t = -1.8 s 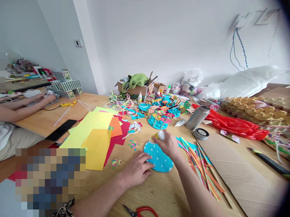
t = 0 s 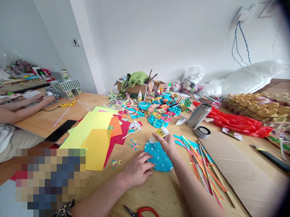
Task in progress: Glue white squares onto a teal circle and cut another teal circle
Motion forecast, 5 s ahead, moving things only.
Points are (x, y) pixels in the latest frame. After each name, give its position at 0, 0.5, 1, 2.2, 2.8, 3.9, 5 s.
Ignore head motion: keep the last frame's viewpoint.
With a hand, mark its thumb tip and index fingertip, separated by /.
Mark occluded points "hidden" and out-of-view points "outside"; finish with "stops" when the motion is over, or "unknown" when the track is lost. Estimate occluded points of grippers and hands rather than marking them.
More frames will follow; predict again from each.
white glue bottle with yellow label: (160, 134) (162, 134) (163, 134) (165, 134) (170, 132) (177, 140) (178, 140)
right hand: (153, 133)/(158, 140) (156, 131)/(159, 138) (158, 131)/(159, 135) (160, 130)/(160, 133) (166, 129)/(168, 129) (190, 128)/(179, 134) (189, 128)/(180, 136)

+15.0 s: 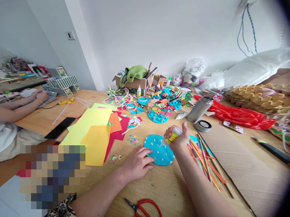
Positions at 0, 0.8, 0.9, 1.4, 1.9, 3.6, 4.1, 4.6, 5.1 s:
white glue bottle with yellow label: (173, 136) (173, 136) (172, 136) (171, 135) (167, 137) (157, 134) (148, 129) (148, 129) (145, 127)
left hand: (152, 167)/(156, 162) (152, 167)/(156, 162) (152, 167)/(156, 162) (153, 167)/(156, 162) (153, 167)/(156, 161) (168, 136)/(167, 126) (156, 130)/(157, 125) (156, 130)/(156, 128) (152, 127)/(154, 124)
right hand: (184, 122)/(173, 132) (184, 122)/(172, 132) (184, 122)/(172, 133) (181, 121)/(170, 133) (172, 123)/(163, 135) (155, 126)/(151, 128) (155, 126)/(153, 127) (155, 128)/(151, 130) (157, 128)/(156, 134)

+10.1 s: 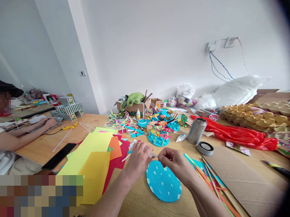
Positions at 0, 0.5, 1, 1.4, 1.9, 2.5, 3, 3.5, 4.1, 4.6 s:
white glue bottle with yellow label: (145, 153) (144, 154) (144, 154) (143, 155) (143, 151) (145, 152) (144, 152) (144, 155) (144, 150) (152, 156)
left hand: (153, 154)/(153, 152) (152, 155)/(152, 153) (153, 156)/(151, 154) (151, 155)/(149, 152) (152, 153)/(150, 149) (153, 154)/(153, 151) (151, 154)/(153, 152) (153, 154)/(154, 152) (151, 152)/(150, 150) (143, 140)/(149, 141)
right hand: (158, 156)/(160, 161) (160, 158)/(161, 161) (160, 158)/(162, 161) (159, 156)/(159, 161) (157, 153)/(154, 156) (153, 155)/(155, 160) (154, 158)/(158, 163) (154, 160)/(157, 164) (158, 154)/(163, 165) (152, 169)/(152, 161)

